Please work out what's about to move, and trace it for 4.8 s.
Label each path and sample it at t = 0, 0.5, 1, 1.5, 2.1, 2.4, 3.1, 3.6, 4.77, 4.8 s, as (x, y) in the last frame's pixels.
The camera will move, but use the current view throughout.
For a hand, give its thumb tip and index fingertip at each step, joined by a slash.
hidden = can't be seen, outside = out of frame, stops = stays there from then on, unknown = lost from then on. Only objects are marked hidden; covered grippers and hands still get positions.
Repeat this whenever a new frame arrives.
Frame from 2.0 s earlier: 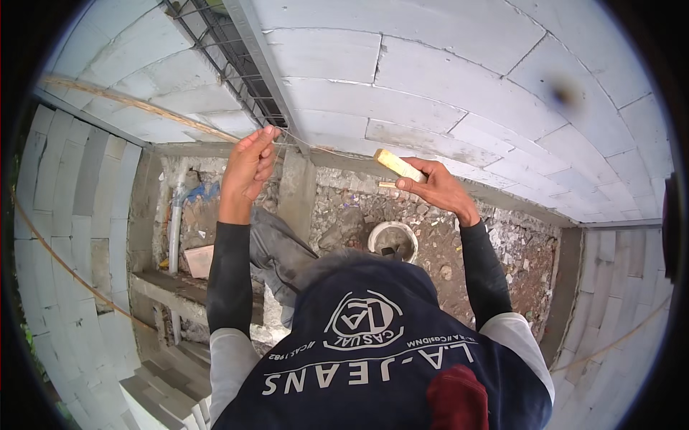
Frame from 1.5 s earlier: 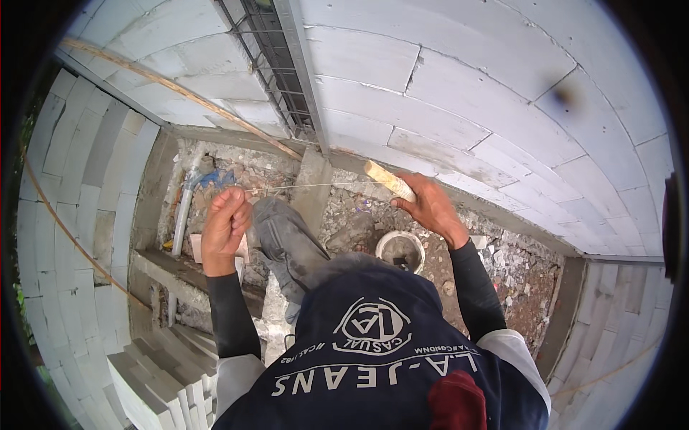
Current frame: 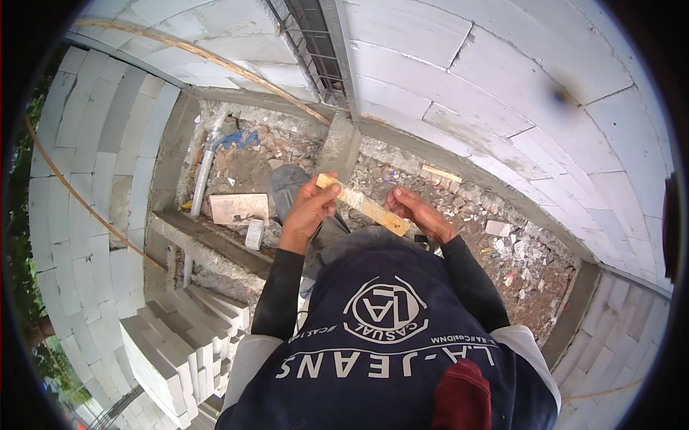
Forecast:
wooden stick used as a string spool: (363, 204) (358, 206) (353, 194) (309, 180) (290, 240) (266, 216) (234, 264) (228, 303) (197, 403) (205, 404)
thin white string: (371, 199) (370, 191) (381, 183) (382, 192) (399, 207) (375, 188) (333, 202) (330, 231) (365, 318) (368, 315)
left hand: (336, 186)/(337, 177) (333, 182)/(335, 169) (323, 182)/(320, 176) (278, 188)/(281, 188) (263, 220)/(262, 216) (245, 223)/(242, 225) (214, 282)/(218, 278) (208, 312)/(206, 312) (199, 405)/(202, 416) (204, 399)/(207, 409)
right hand: (394, 195)/(376, 204) (398, 189)/(394, 192) (428, 183)/(423, 184) (461, 198)/(460, 200) (533, 146)/(525, 148) (550, 158)/(544, 155) (553, 110)/(551, 115) (526, 103)/(533, 107) (565, 168)/(568, 176) (562, 160)/(564, 172)

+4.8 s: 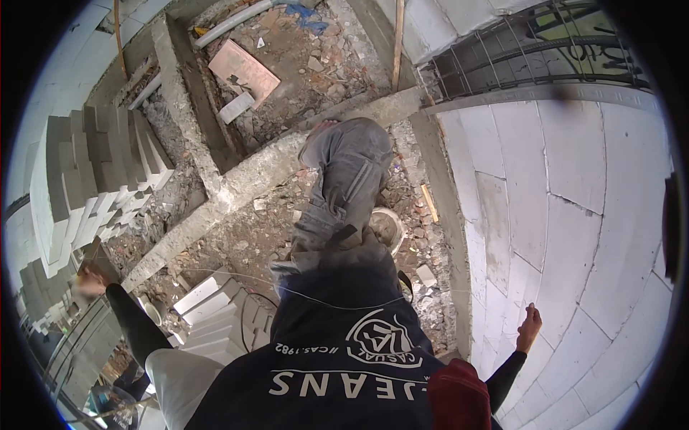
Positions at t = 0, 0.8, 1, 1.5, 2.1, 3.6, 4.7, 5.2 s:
wooden stick used as a string spool: (83, 269) (219, 200) (231, 195) hidden hidden hidden hidden hidden
thin white string: (328, 305) (379, 199) (392, 159) (393, 107) (379, 112) (423, 111) (442, 118) (391, 142)
left hand: (85, 263)/(82, 276) (216, 192)/(210, 185) (229, 185)/(224, 181) (356, 84)/(361, 78) (397, 79)/(402, 84) (423, 80)/(425, 77) (443, 105)/(449, 107) (435, 109)/(437, 109)
right hand: (533, 305)/(525, 310) (492, 129)/(489, 129) (457, 88)/(456, 84) (453, 84)/(451, 81) (402, 110)/(401, 106) (438, 142)/(432, 142) (449, 123)/(450, 126) (438, 136)/(438, 137)

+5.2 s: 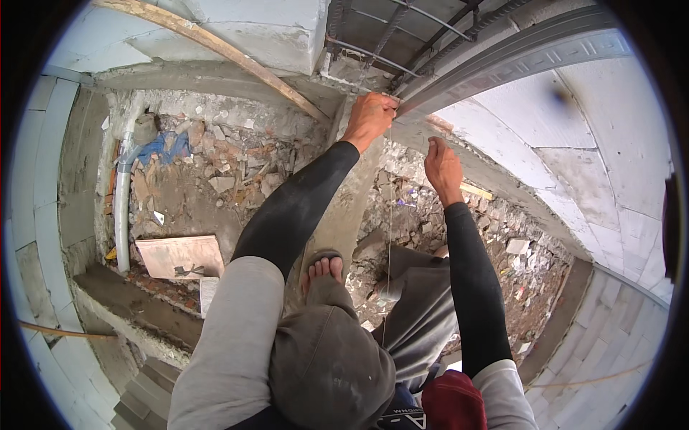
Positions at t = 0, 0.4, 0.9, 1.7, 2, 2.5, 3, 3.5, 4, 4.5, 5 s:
thin white string: (390, 210) (392, 215) (383, 248) (389, 219) (387, 220) (384, 221) (386, 219) (387, 225) (391, 138) (380, 162) (379, 201)
left hand: (396, 110)/(395, 105) (395, 115)/(394, 110) (386, 134)/(389, 115) (389, 88)/(386, 89) (394, 80)/(393, 81) (394, 82)/(394, 82) (399, 95)/(400, 87) (400, 95)/(401, 84) (371, 109)/(372, 101) (368, 128)/(366, 119) (400, 86)/(400, 84)
right hand: (434, 141)/(432, 138) (436, 169)/(433, 156) (387, 140)/(384, 133) (389, 156)/(395, 144) (396, 153)/(397, 144) (392, 157)/(398, 145) (390, 159)/(396, 146) (395, 159)/(398, 148) (390, 162)/(393, 151) (387, 165)/(387, 153) (433, 109)/(431, 101)

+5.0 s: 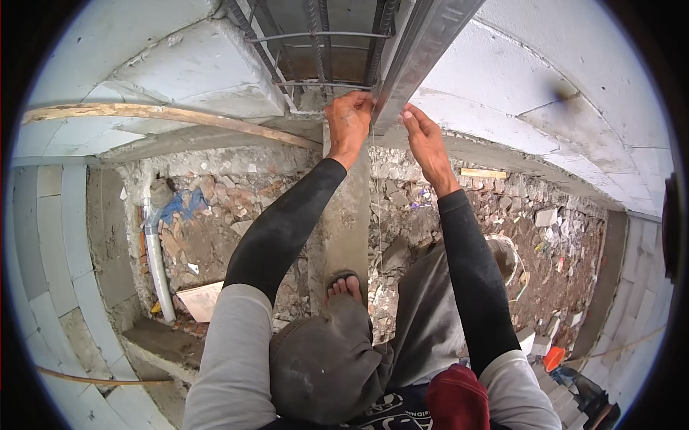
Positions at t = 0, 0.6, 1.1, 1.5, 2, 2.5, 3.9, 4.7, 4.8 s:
thin white string: (378, 215) (386, 217) (363, 224) (354, 229) (355, 230) (361, 239) (357, 227) (354, 234) (356, 234)
left hand: (368, 99)/(369, 97) (374, 110)/(382, 102) (367, 119)/(372, 107) (366, 116)/(369, 111) (365, 115)/(368, 112) (366, 114)/(369, 110) (364, 125)/(367, 112) (370, 138)/(365, 118) (371, 139)/(368, 120)
right hand: (404, 112)/(404, 103) (403, 112)/(394, 101) (391, 103)/(378, 107) (400, 107)/(393, 110) (402, 137)/(399, 122) (402, 138)/(402, 136) (430, 136)/(428, 140) (437, 128)/(436, 135) (436, 132)/(436, 139)

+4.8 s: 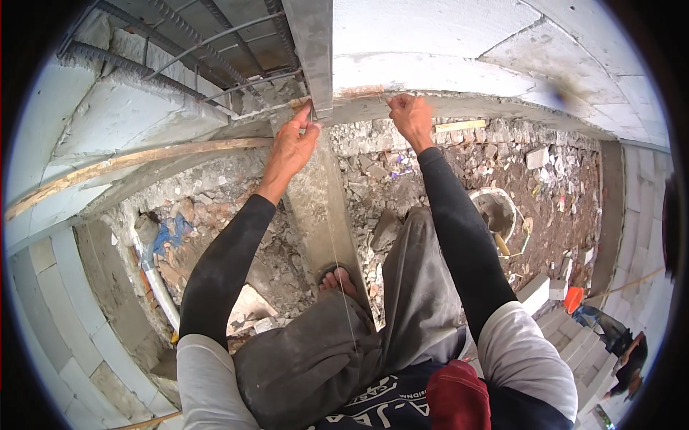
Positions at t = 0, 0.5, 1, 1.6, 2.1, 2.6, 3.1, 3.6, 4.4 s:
wooden stick used as a string spool: hidden hidden hidden hidden hidden (346, 383) outside outside outside
thin white string: (329, 226) (321, 238) (328, 242) (350, 154) (345, 154) (329, 175) (339, 240) (445, 386) (462, 365)
left hand: (317, 125)/(309, 105) (293, 129)/(299, 118) (297, 144)/(301, 131) (255, 302)/(248, 294) (361, 365)/(352, 374) (324, 378)/(324, 377) outside outside outside/(484, 426)
right hand: (389, 97)/(391, 104) (383, 94)/(387, 103) (364, 144)/(392, 128) (360, 181)/(365, 187) (357, 189)/(357, 183) (346, 224)/(342, 217) (373, 311)/(364, 292) (351, 321)/(338, 304) (412, 285)/(403, 278)

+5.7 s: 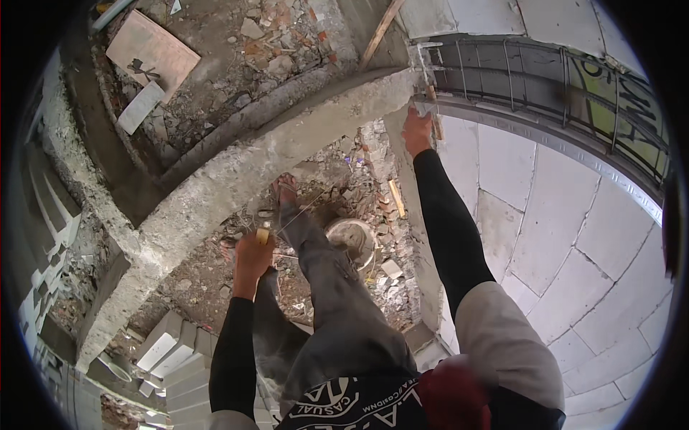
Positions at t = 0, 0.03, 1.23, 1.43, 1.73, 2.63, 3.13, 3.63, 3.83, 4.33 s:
wooden stick used as a string spool: (262, 236) (260, 238) (252, 333) (250, 372) (254, 400) outside outside (139, 427) (112, 420) (129, 427)
thin white string: (304, 210) (304, 209) (293, 272) (279, 303) (257, 335) (206, 391) (164, 376) hidden hidden hidden
left hand: (273, 236)/(266, 241) (270, 237)/(264, 244) (228, 314)/(228, 304) (220, 367)/(225, 354) (222, 396)/(230, 390) outside outside (127, 428)/(126, 417) (115, 426)/(115, 415) (120, 429)/(121, 422)
right hand: (406, 114)/(416, 115) (407, 107)/(415, 108) (330, 190)/(324, 180) (299, 217)/(290, 206) (281, 220)/(272, 206) (190, 243)/(190, 251) (169, 235)/(174, 240) (133, 316)/(132, 324) (111, 291)/(113, 298) (90, 300)/(91, 308)

